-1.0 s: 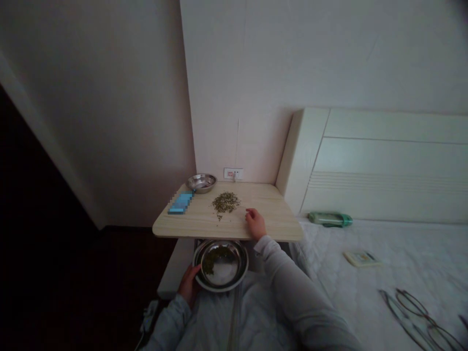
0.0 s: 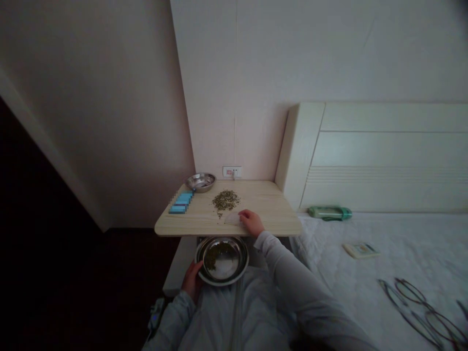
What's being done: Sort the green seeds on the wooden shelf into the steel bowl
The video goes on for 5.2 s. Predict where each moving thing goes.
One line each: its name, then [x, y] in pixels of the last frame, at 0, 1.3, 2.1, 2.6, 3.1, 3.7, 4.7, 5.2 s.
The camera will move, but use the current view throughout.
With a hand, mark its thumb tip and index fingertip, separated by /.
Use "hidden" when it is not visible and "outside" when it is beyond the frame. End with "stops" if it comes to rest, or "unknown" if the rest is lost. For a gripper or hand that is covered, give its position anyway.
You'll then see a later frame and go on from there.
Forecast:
large steel bowl: [222, 260] [220, 261] [226, 275] [220, 255] [206, 238] hidden [216, 261] [215, 260]
clear plastic scraper: [233, 218] [227, 225] [244, 210] [247, 210] [248, 209] [247, 208] [238, 209] [222, 211]
left hand: [204, 263]/[204, 259] [204, 263]/[203, 261] [205, 261]/[209, 264] [195, 253]/[199, 252] [190, 251]/[192, 243] unknown
right hand: [242, 217]/[238, 216] [235, 224]/[232, 223] [251, 209]/[250, 208] [255, 207]/[255, 207] [256, 207]/[256, 206] [256, 207]/[256, 206] [244, 209]/[242, 206] [228, 211]/[225, 209]

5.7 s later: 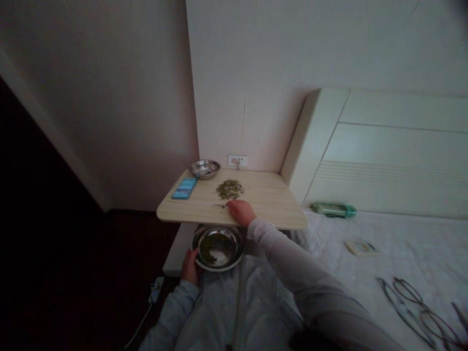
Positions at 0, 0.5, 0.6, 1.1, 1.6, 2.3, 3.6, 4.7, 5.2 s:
large steel bowl: [216, 246] [215, 245] [214, 243] [207, 242] [207, 243] [219, 245] [234, 242] [228, 243] [227, 243]
clear plastic scraper: [220, 206] [220, 211] [220, 211] [201, 212] [210, 214] [212, 212] [247, 202] [240, 205] [239, 204]
small cluster of green seeds: [222, 207] [222, 211] [221, 211] hidden hidden [233, 207] [233, 207] [233, 207] [238, 207]
right hand: [231, 208]/[226, 206] [231, 214]/[226, 212] [232, 214]/[226, 212] [212, 212]/[207, 210] [220, 215]/[214, 214] [217, 224]/[215, 220] [254, 200]/[252, 200] [246, 202]/[243, 203] [247, 202]/[244, 202]

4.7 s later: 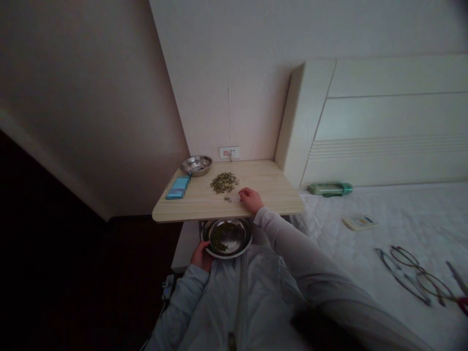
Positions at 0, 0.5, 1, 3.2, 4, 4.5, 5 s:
clear plastic scraper: [235, 197] [234, 196] [232, 198] [224, 200] [231, 200] [239, 192] [238, 192]
right hand: [241, 194]/[238, 195] [241, 194]/[239, 194] [239, 196]/[237, 196] [233, 201]/[228, 199] [240, 197]/[236, 195] [249, 192]/[246, 191] [249, 193]/[247, 193]

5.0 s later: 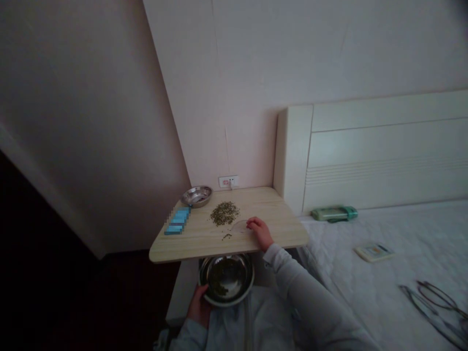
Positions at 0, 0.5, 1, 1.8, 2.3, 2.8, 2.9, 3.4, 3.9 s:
clear plastic scraper: [240, 227] [253, 240] [237, 239] [226, 231] [225, 237] [227, 240] [229, 240] [233, 235] [245, 227]
right hand: [251, 228]/[248, 228] [256, 237]/[251, 237] [250, 238]/[244, 239] [237, 232]/[231, 231] [236, 237]/[231, 237] [241, 238]/[233, 238] [242, 238]/[234, 238] [245, 233]/[239, 232] [254, 226]/[249, 220]

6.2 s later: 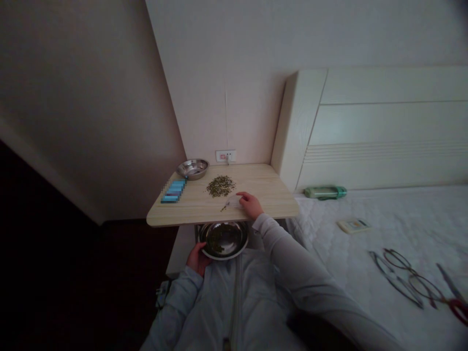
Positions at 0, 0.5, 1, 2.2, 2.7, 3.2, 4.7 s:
clear plastic scraper: [233, 201] [232, 203] [230, 205] [226, 204] [226, 204] [225, 206] [224, 210]
small cluster of green seeds: [225, 206] [225, 206] [224, 209] [223, 211] [222, 212] [221, 214] [220, 217]
right hand: [242, 201]/[236, 196] [241, 202]/[235, 197] [241, 203]/[234, 198] [232, 204]/[227, 198] [234, 205]/[227, 199] [234, 206]/[228, 200] [234, 208]/[228, 204]

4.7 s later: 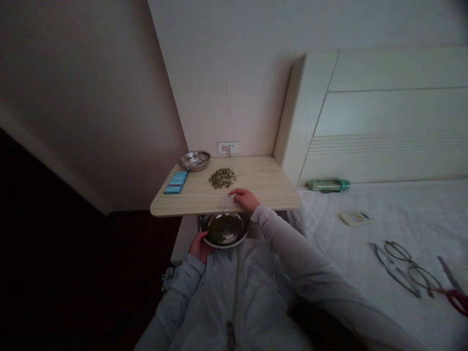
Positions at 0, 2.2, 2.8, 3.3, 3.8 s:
left hand: [209, 233]/[211, 229] [209, 233]/[212, 230] [209, 233]/[211, 230] [209, 233]/[211, 230] [204, 239]/[206, 241]

